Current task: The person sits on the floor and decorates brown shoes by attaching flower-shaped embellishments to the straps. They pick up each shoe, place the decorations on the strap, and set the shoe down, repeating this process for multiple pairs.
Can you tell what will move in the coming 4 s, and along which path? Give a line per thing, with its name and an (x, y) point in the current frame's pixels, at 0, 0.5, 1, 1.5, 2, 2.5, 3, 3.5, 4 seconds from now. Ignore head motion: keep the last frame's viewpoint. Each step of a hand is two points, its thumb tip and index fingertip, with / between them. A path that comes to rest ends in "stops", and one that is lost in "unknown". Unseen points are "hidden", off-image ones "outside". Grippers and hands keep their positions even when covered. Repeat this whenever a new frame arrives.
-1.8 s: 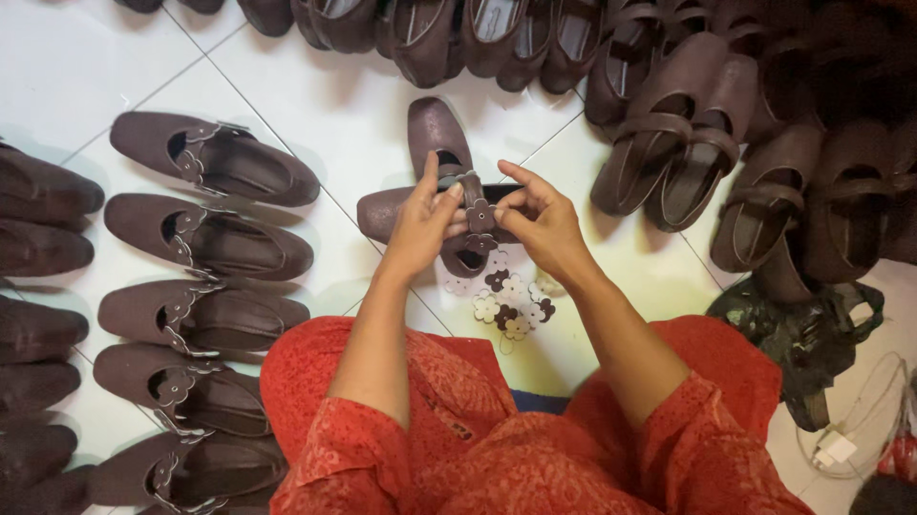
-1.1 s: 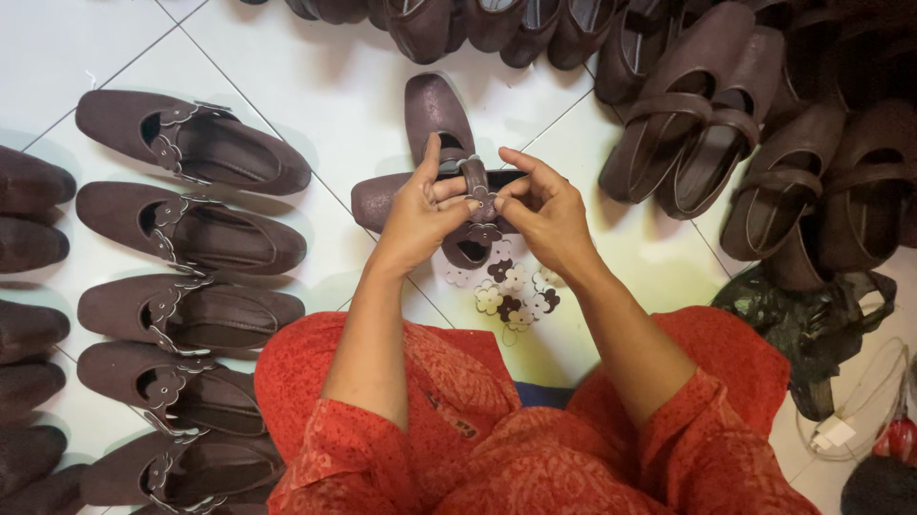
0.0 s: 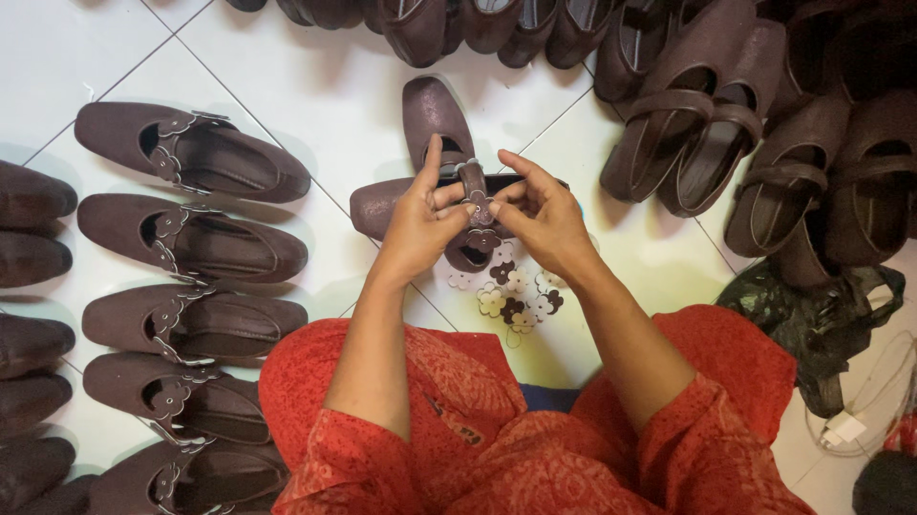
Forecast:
left hand: (470, 208)/(431, 138) (469, 208)/(441, 141) (466, 212)/(441, 143) (457, 193)/(447, 151) (480, 216)/(447, 146) (481, 219)/(449, 145) (472, 204)/(452, 168) (551, 287)/(555, 268) (545, 276)/(554, 257)
right hand: (493, 209)/(500, 156) (484, 215)/(496, 151) (482, 218)/(497, 143) (474, 223)/(506, 130) (478, 254)/(503, 142) (488, 246)/(540, 150) (517, 301)/(546, 258) (546, 305)/(612, 255) (578, 285)/(617, 242)

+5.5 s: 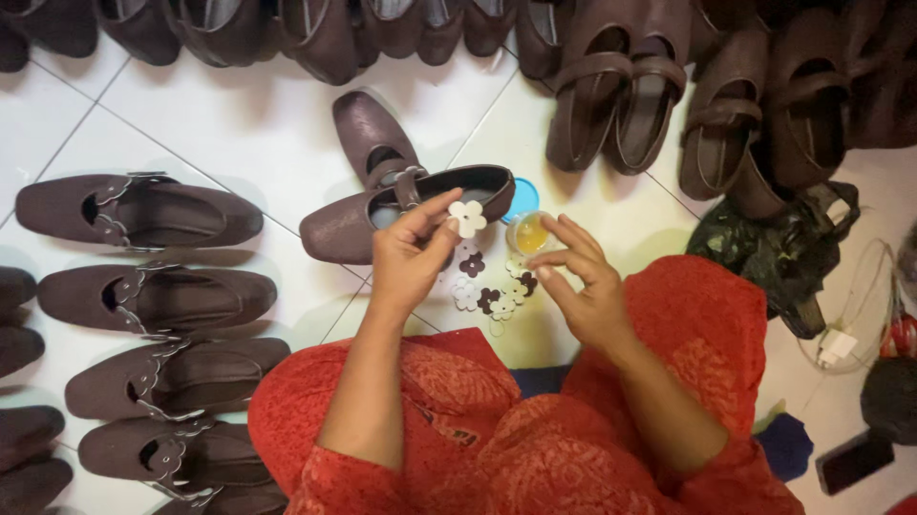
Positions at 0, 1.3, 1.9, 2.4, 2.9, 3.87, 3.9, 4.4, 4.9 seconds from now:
brown flower embellishment: (417, 220) (417, 220) (417, 220) (417, 220) (414, 217) (414, 259) stops
brown flower embellishment with white back: (467, 217) (471, 229) (476, 233) (468, 211) (485, 149) (442, 221) (441, 222) (438, 235) (434, 232)
left hand: (456, 222)/(455, 189) (449, 232)/(427, 165) (451, 232)/(432, 168) (378, 189)/(340, 152) (385, 187)/(329, 157) (399, 191)/(377, 151) (399, 191)/(377, 151) (407, 198)/(375, 152) (409, 201)/(382, 155)
right hand: (537, 277)/(531, 265) (497, 245)/(474, 220) (516, 243)/(526, 191) (492, 217)/(525, 139) (500, 154)/(525, 94) (464, 220)/(468, 160) (462, 221)/(467, 161) (452, 225)/(453, 156) (447, 224)/(444, 147)

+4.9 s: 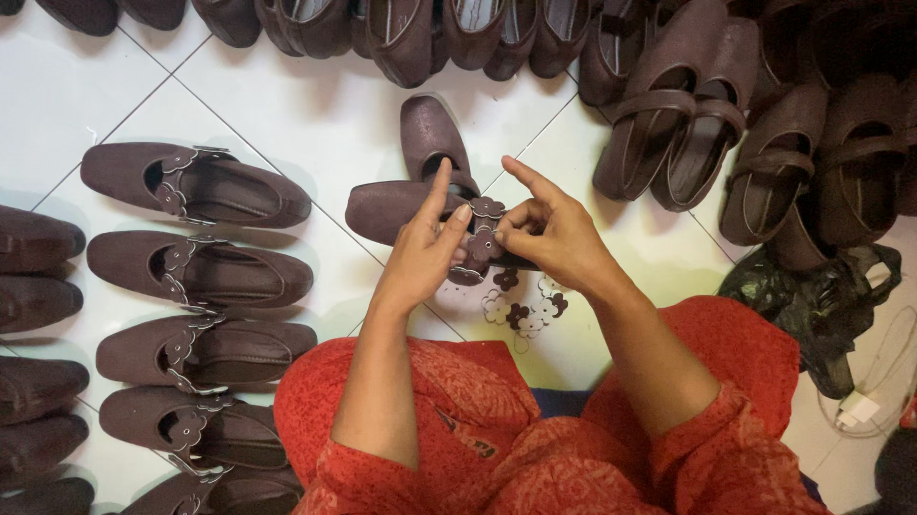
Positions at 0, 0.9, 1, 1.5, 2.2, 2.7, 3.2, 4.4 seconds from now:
left hand: (467, 210)/(443, 161) (480, 247)/(449, 168) (478, 248)/(448, 169) (480, 246)/(450, 169) (477, 259)/(456, 175) (471, 239)/(462, 174) (473, 236)/(458, 173) (470, 213)/(431, 157)
right hand: (501, 237)/(507, 162) (498, 251)/(527, 185) (494, 251)/(519, 191) (493, 247)/(513, 192) (486, 242)/(502, 192) (482, 243)/(525, 176) (476, 260)/(523, 175) (513, 222)/(560, 152)

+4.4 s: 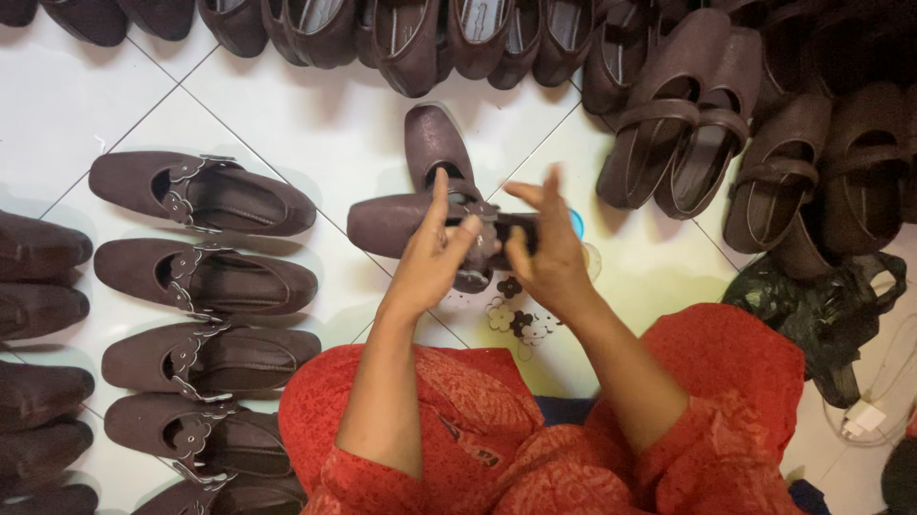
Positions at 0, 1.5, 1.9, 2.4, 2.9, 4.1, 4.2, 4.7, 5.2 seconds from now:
left hand: (474, 223)/(435, 167) (460, 246)/(423, 173) (462, 253)/(428, 175) (469, 246)/(415, 172) (475, 255)/(429, 174) (477, 252)/(456, 192) (467, 237)/(458, 193) (471, 242)/(463, 194) (473, 248)/(456, 189)
right hand: (517, 232)/(564, 163) (473, 242)/(510, 164) (471, 242)/(508, 164) (494, 247)/(528, 171) (493, 251)/(525, 178) (491, 224)/(527, 163) (490, 225)/(526, 164) (487, 232)/(522, 172) (480, 233)/(523, 179)

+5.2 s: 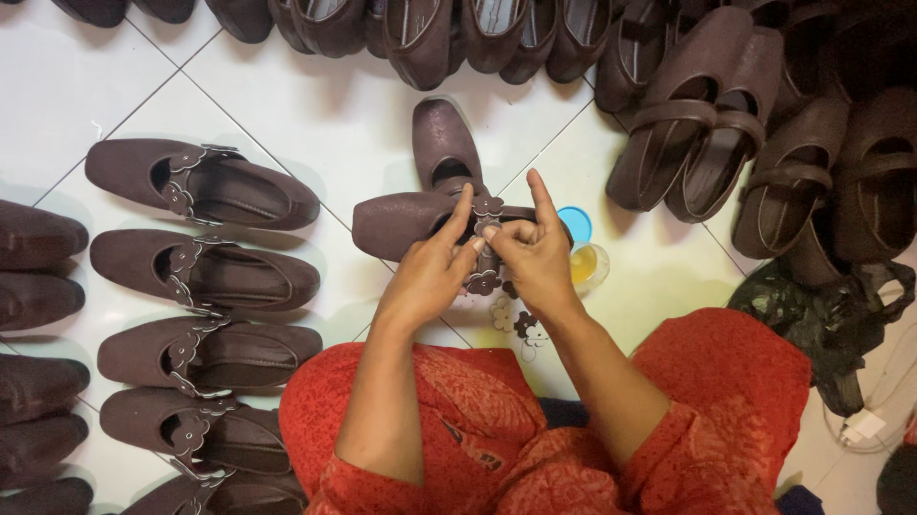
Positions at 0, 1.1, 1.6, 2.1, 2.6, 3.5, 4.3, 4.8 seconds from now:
brown strap shoe: (458, 230) (460, 234) (457, 234) (456, 226) (453, 209) (441, 203) (453, 245) (460, 244)
brown flower embellishment: (484, 282) (484, 288) (483, 286) (484, 268) (471, 259) (462, 264) (431, 259) (443, 259)
brown flower embellishment with white back: (487, 232) (488, 243) (487, 241) (487, 223) (480, 233) (491, 229) (454, 232) (470, 236)
left hand: (483, 247)/(468, 186) (469, 269)/(472, 191) (464, 267)/(462, 187) (460, 251)/(442, 171) (460, 213)/(423, 145) (387, 189)/(443, 164) (398, 172)/(452, 177) (405, 172)/(460, 178)
right hand: (490, 232)/(535, 177) (493, 233)/(537, 186) (518, 227)/(555, 170) (501, 212)/(495, 155) (495, 257)/(562, 171) (471, 284)/(556, 179) (463, 234)/(455, 221) (478, 244)/(473, 232)

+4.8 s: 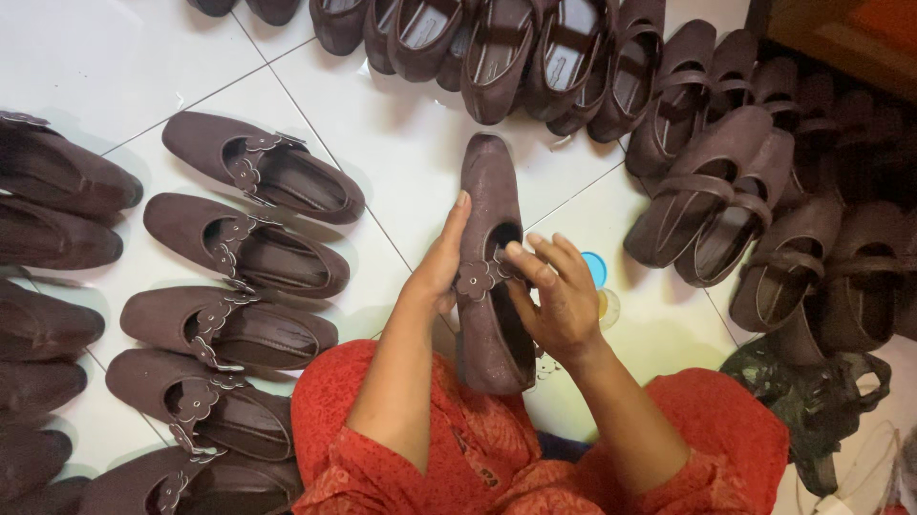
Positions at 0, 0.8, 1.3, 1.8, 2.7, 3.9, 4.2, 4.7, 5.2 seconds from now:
brown strap shoe: (491, 269) (495, 277) (494, 266) (459, 235) (447, 221) (455, 221) (458, 224) (463, 229) (465, 234)
brown flower embellishment: (473, 280) (453, 303) (453, 306) (430, 288) (457, 259) (459, 265) (460, 267) (460, 269) (454, 273)
brown flower embellishment with white back: (502, 263) (494, 299) (493, 304) (454, 272) (482, 228) (485, 237) (488, 239) (492, 240) hidden
left hand: (458, 195)/(499, 210) (457, 208)/(505, 217) (443, 212)/(503, 223) (374, 201)/(460, 180) (398, 195)/(427, 185) (402, 193)/(434, 179) (407, 195)/(432, 181) (410, 194)/(446, 182) (411, 191)/(454, 184)
right hand: (518, 269)/(520, 257) (527, 312)/(652, 290) (530, 297)/(574, 297) (510, 329)/(606, 290) (467, 271)/(552, 206) (498, 266)/(573, 208) (502, 257)/(561, 201) (505, 257)/(564, 194) (493, 275)/(486, 258)

